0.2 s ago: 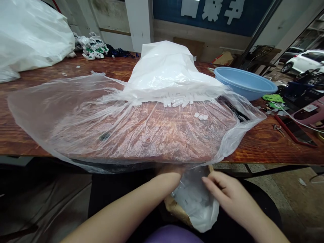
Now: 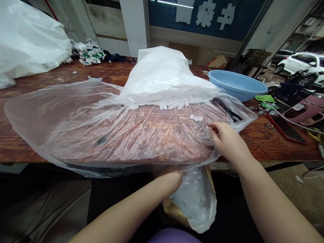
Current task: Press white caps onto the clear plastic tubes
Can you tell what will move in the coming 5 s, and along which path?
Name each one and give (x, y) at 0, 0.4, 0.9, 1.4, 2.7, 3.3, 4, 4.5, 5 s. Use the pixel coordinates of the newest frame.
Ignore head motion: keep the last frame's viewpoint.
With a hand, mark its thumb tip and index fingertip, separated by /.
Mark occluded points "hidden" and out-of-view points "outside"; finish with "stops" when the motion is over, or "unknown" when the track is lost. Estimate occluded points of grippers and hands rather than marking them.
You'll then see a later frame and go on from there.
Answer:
bunch of clear plastic tubes: hidden (181, 187) (182, 191) (183, 187) (182, 186) (184, 183) (185, 194) (186, 192) (186, 189)
white cap: (200, 119) (198, 143) (192, 190) (196, 191) (189, 186) (192, 183) (194, 199) hidden hidden
left hand: (185, 176)/(193, 169) (186, 193)/(189, 181) (195, 206)/(189, 204) (191, 191)/(186, 191) (186, 192)/(186, 188) (186, 191)/(186, 188) (191, 205)/(187, 198) unknown
right hand: (211, 131)/(208, 127) (203, 126)/(207, 126) (191, 197)/(185, 187) (197, 195)/(191, 188) (189, 180)/(189, 187) (193, 182)/(191, 185) (193, 188)/(194, 202) (217, 171)/(212, 175) (193, 121)/(197, 116)

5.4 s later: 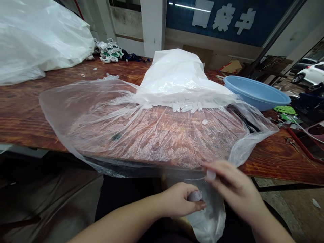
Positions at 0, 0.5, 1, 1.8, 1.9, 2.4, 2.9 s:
bunch of clear plastic tubes: (195, 196) (196, 211) (195, 212) (195, 217) (195, 216) (195, 211) hidden
white cap: (211, 175) (203, 213) (202, 212) (201, 217) (201, 215) hidden hidden
left hand: (205, 207)/(198, 209) (200, 228)/(192, 224) (200, 238)/(191, 229) outside/(190, 235) outside/(191, 236) (201, 237)/(195, 232) (209, 208)/(203, 188)
right hand: (209, 173)/(203, 161) (202, 218)/(193, 210) (199, 215)/(194, 206) (201, 209)/(205, 225) (200, 211)/(201, 219) (197, 196)/(201, 216) (215, 138)/(216, 135)

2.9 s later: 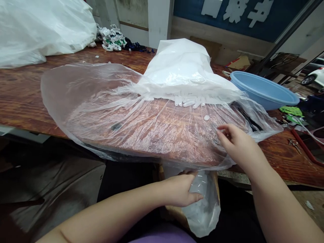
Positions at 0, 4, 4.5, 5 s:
large translucent plastic bag of parts: (170, 99) (170, 99) (170, 99) (178, 96)

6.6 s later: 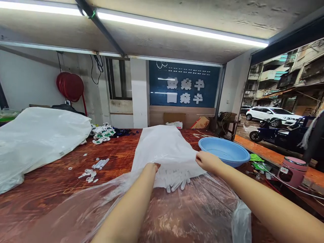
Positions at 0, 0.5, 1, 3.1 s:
large translucent plastic bag of parts: (165, 181) (172, 180) (172, 178) (175, 181)
black scissors: (228, 182) (228, 182) (224, 184) (296, 205)
right hand: (197, 161)/(198, 162) (229, 182)/(229, 181) (227, 184)/(229, 179) (304, 208)/(301, 212)

